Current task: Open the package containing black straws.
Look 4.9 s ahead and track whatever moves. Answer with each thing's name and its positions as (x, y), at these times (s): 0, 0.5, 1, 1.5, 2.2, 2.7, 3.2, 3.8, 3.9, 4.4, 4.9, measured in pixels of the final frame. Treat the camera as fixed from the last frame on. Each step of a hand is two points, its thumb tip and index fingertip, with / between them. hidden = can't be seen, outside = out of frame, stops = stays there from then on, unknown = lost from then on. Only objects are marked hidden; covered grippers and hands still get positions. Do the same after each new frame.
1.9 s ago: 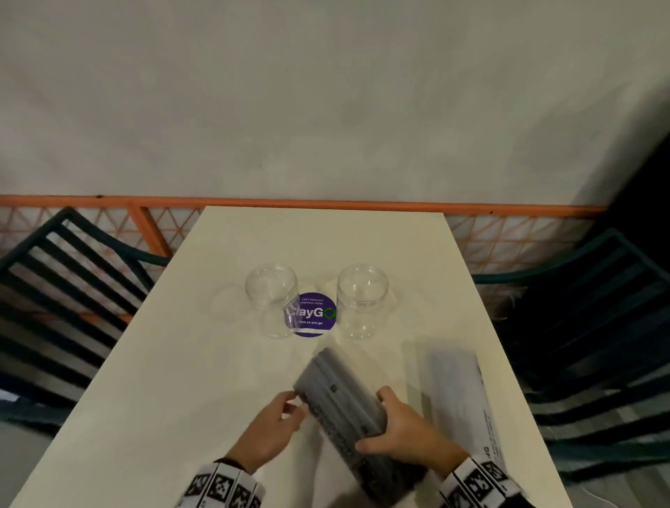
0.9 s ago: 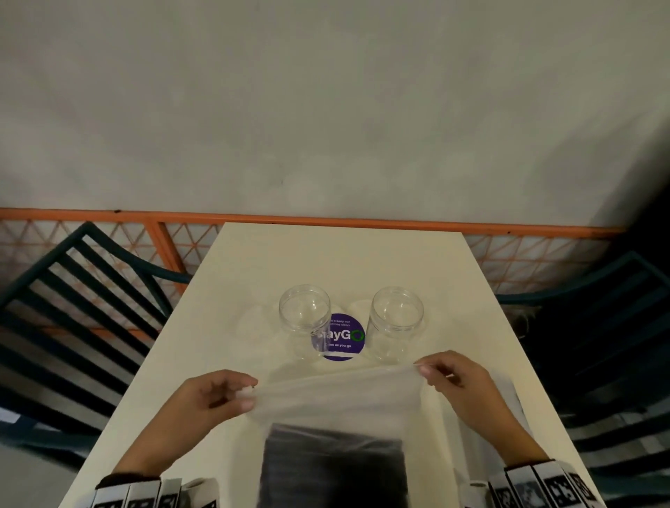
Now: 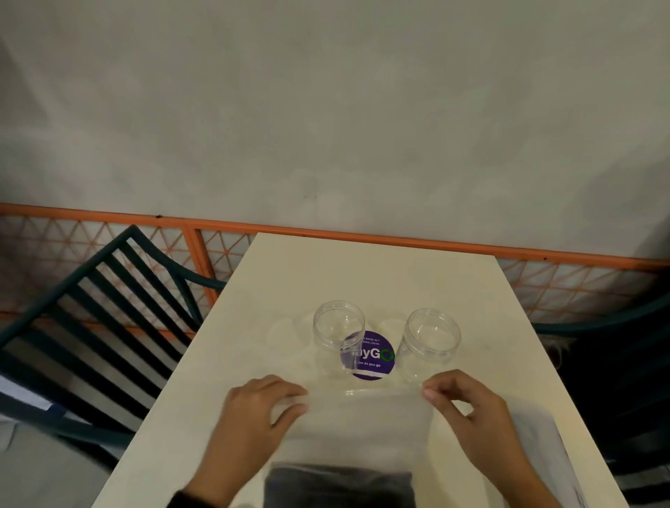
bundle of black straws: (339, 488) (320, 482) (325, 488) (343, 486) (342, 478) (347, 481) (326, 467) (330, 433) (330, 425) (337, 431) (333, 430)
translucent plastic straw bag: (351, 445) (331, 456) (335, 459) (336, 447) (344, 448) (346, 453) (334, 425) (332, 395) (332, 400) (340, 406) (338, 402)
left hand: (312, 411)/(309, 404) (289, 411)/(284, 387) (293, 417)/(274, 368) (264, 407)/(245, 359) (330, 391)/(332, 405) (313, 428)/(301, 449) (278, 397)/(305, 368) (247, 362)/(262, 335) (265, 363)/(280, 336) (280, 364)/(296, 364) (297, 384)/(278, 353)
right hand: (423, 396)/(423, 390) (302, 407)/(298, 398) (279, 413)/(279, 408) (387, 395)/(384, 395) (411, 414)/(406, 416) (417, 403)/(417, 404) (397, 390)/(416, 398) (419, 347)/(418, 347) (417, 356)/(414, 355) (405, 374)/(394, 370) (404, 368)/(403, 364)

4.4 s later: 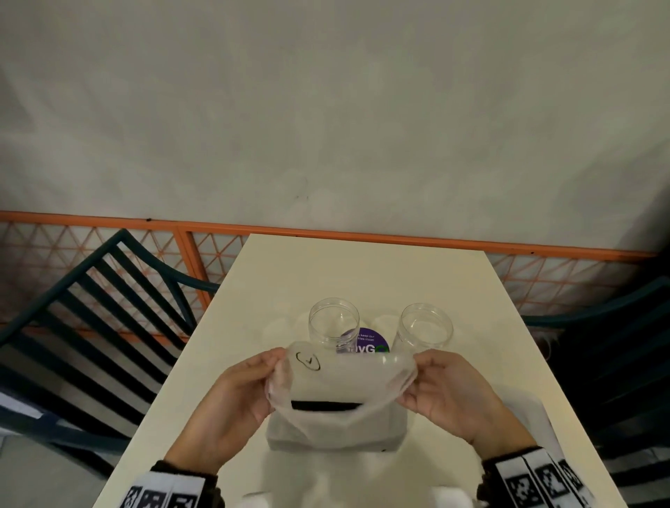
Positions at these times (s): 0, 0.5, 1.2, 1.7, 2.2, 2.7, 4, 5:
bundle of black straws: (335, 422) (332, 422) (336, 433) (332, 437) (342, 433) (340, 448) (334, 432) (336, 443)
translucent plastic straw bag: (338, 398) (336, 395) (338, 414) (332, 415) (342, 408) (348, 425) (338, 415) (337, 424)
left hand: (277, 359)/(293, 359) (295, 379)/(276, 350) (265, 367)/(285, 369) (285, 397)/(291, 384) (285, 396)/(270, 399) (296, 399)/(304, 400) (269, 400)/(274, 397) (270, 411)/(282, 421)
right hand: (400, 365)/(390, 361) (399, 360)/(398, 355) (387, 393)/(385, 401) (397, 396)/(406, 389) (411, 369)/(401, 370) (407, 393)/(395, 384) (411, 390)/(400, 379) (395, 411)/(384, 414)

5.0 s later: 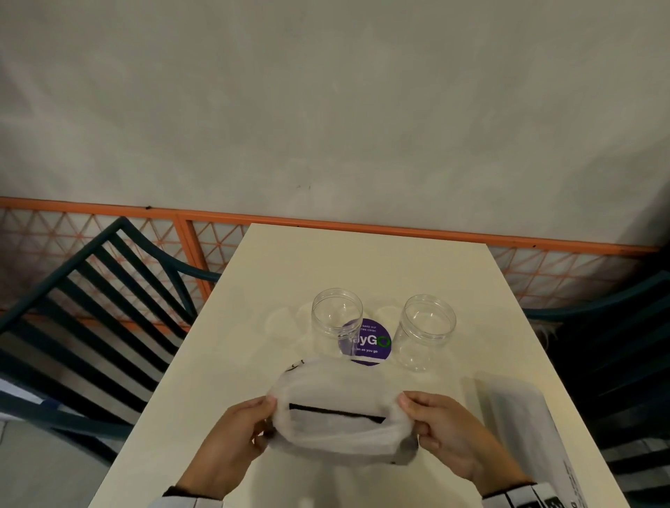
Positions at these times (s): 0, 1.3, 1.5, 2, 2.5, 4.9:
bundle of black straws: (340, 432) (350, 453) (349, 445) (348, 423) (337, 428) (339, 419)
translucent plastic straw bag: (341, 413) (349, 426) (350, 423) (348, 419) (335, 419) (348, 419)
left hand: (274, 400)/(286, 409) (282, 400)/(279, 411) (284, 402)/(277, 414) (281, 423)/(291, 425) (273, 408)/(274, 409) (295, 390)/(305, 386)
right hand: (399, 400)/(388, 403) (395, 412)/(398, 388) (405, 401)/(418, 399) (412, 404)/(421, 394) (403, 392)/(401, 398) unknown

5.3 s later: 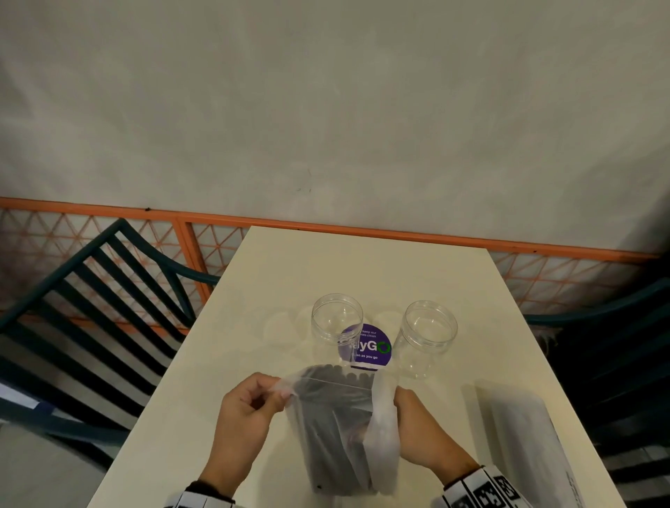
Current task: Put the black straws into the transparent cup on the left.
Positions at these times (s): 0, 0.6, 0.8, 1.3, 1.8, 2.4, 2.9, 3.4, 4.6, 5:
bundle of black straws: (338, 427) (341, 428) (345, 419) (349, 419) (352, 410) (341, 398) (339, 399) (340, 406) (321, 377) (327, 377)
translucent plastic straw bag: (343, 429) (343, 429) (333, 426) (330, 428) (324, 431) (316, 435) (320, 437) (313, 442) (326, 414) (325, 415)
left hand: (294, 392)/(291, 396) (307, 406)/(296, 402) (295, 397)/(288, 407) (307, 396)/(305, 400) (311, 387)/(309, 393) (287, 369)/(290, 389) (295, 368)/(304, 356) (294, 399)/(299, 390) (285, 416)/(268, 367) (311, 400)/(289, 377)
right hand: (363, 417)/(362, 401) (357, 414)/(366, 406) (359, 414)/(363, 384) (345, 423)/(353, 372) (338, 423)/(348, 367) (324, 418)/(343, 352) (322, 413)/(342, 354) (321, 435)/(344, 356) (365, 389)/(355, 372) (364, 391)/(371, 398)

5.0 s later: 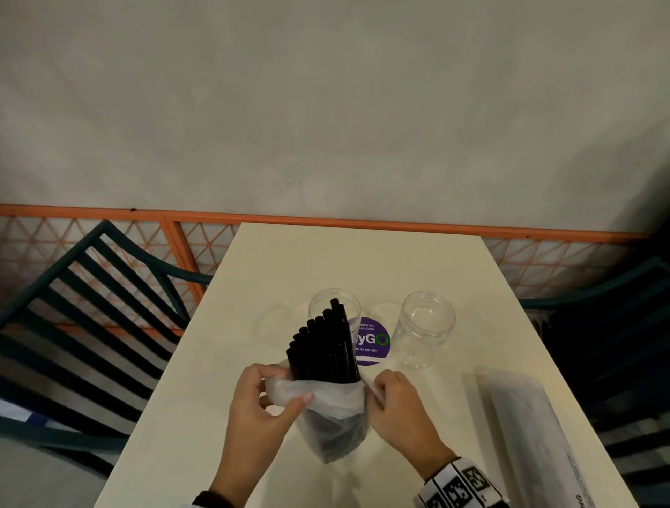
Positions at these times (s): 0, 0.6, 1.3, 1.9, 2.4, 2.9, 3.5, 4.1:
bundle of black straws: (328, 375) (315, 365) (339, 356) (333, 346) (336, 359) (355, 354) (358, 355) (373, 266)
translucent plastic straw bag: (328, 414) (332, 429) (345, 402) (349, 392) (356, 402) (365, 405) (367, 405) (409, 246)
left hand: (312, 400)/(288, 377) (292, 392)/(280, 381) (339, 399)/(323, 390) (341, 401)/(348, 372) (349, 424)/(364, 410) (376, 350)/(341, 299) (377, 350)/(384, 343) (361, 302)/(325, 265)
right hand: (365, 386)/(373, 393) (333, 468)/(338, 372) (366, 375)/(376, 371) (362, 372)/(366, 364) (347, 415)/(361, 384) (353, 419)/(366, 360) (351, 421)/(357, 367) (394, 274)/(383, 259)

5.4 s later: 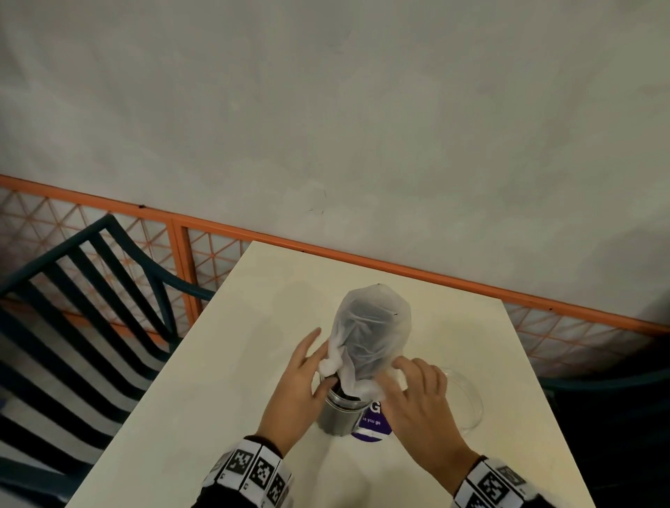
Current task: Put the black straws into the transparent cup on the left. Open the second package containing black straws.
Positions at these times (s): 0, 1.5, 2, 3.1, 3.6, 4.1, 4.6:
bundle of black straws: (358, 361) (351, 373) stops
translucent plastic straw bag: (366, 337) outside outside outside outside outside outside
left hand: (335, 375)/(339, 341) outside outside outside outside outside outside
right hand: (387, 408)/(376, 374) outside outside outside outside outside outside

